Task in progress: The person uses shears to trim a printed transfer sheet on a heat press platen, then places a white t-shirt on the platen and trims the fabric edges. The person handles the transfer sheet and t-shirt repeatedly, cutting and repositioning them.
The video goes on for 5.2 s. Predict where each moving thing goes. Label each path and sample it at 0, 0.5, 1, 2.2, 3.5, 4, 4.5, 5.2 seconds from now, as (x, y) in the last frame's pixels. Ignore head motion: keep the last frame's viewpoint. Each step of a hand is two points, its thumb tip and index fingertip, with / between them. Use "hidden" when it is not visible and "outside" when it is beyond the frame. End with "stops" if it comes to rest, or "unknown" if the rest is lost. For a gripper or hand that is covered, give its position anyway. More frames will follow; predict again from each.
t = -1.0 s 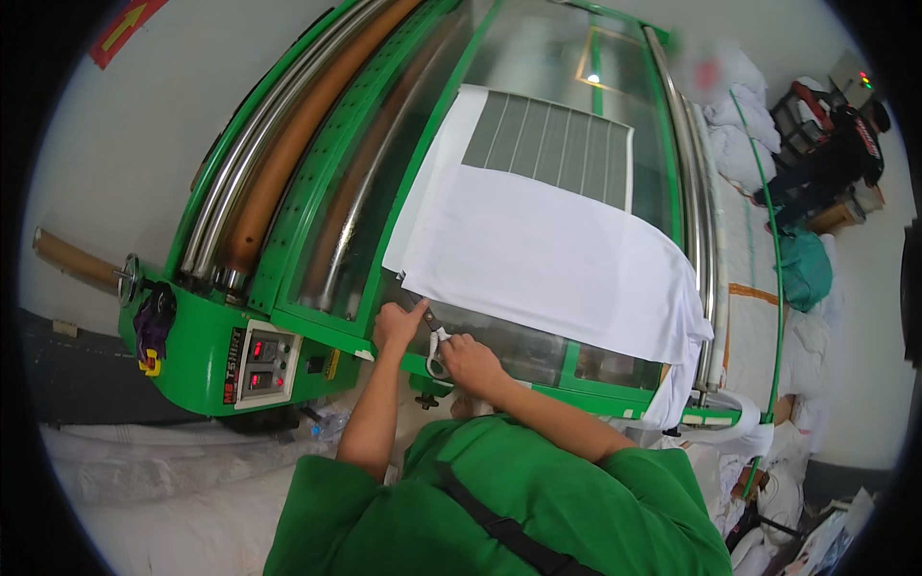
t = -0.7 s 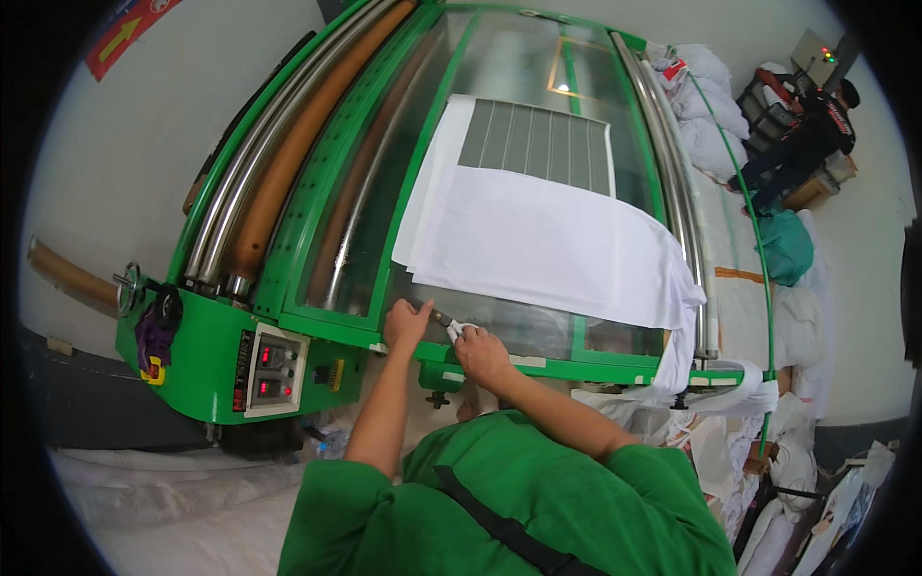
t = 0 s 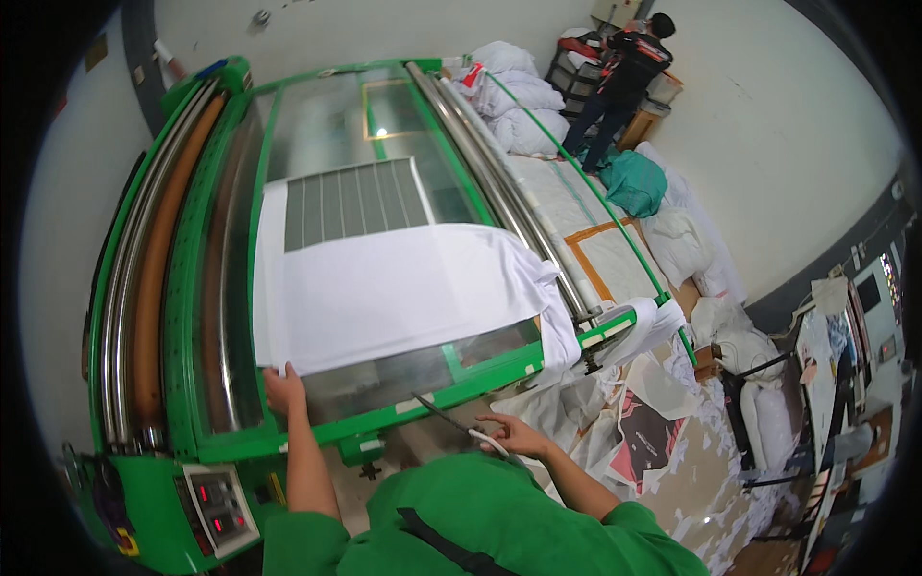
white-handled shears: (468, 429) (501, 373) (509, 369) (495, 367) (490, 344) (485, 327) (486, 324) (480, 307)
left hand: (290, 364)/(273, 368) (457, 362)/(451, 344) (483, 342)/(472, 312) (476, 350)/(478, 339) (478, 342)/(479, 335) (477, 347)/(478, 338) stops
right hand: (484, 449)/(476, 425) (504, 393)/(503, 373) (514, 385)/(510, 373) (496, 389)/(499, 371) (484, 364)/(492, 352) (482, 341)/(488, 336) (484, 337)/(489, 330) (476, 317)/(482, 313)

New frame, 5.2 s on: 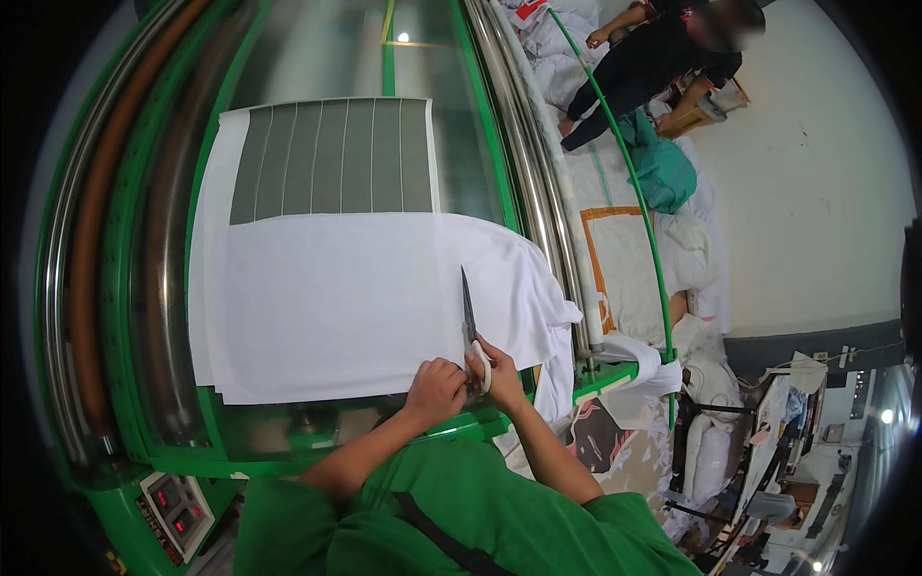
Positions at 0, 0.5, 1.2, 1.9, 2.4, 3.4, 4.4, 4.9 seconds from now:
white-handled shears: (473, 334) (470, 310) (467, 288) (467, 263) (466, 265) (477, 413) (455, 426) (536, 456)
long white fabric piece: (519, 300) (519, 300) (519, 300) (519, 300) (519, 300) (505, 297) (663, 254) (781, 235)
left hand: (463, 389)/(462, 382) (466, 388)/(461, 383) (469, 393)/(463, 386) (470, 390)/(465, 383) (472, 390)/(474, 376) (471, 367)/(472, 358) (794, 245)/(802, 240) unknown
right hand: (465, 353)/(472, 335) (461, 331)/(469, 314) (457, 307)/(466, 294) (461, 277)/(462, 273) (456, 282)/(463, 269) (485, 419)/(459, 411) (478, 408)/(463, 400) (712, 300)/(723, 263)

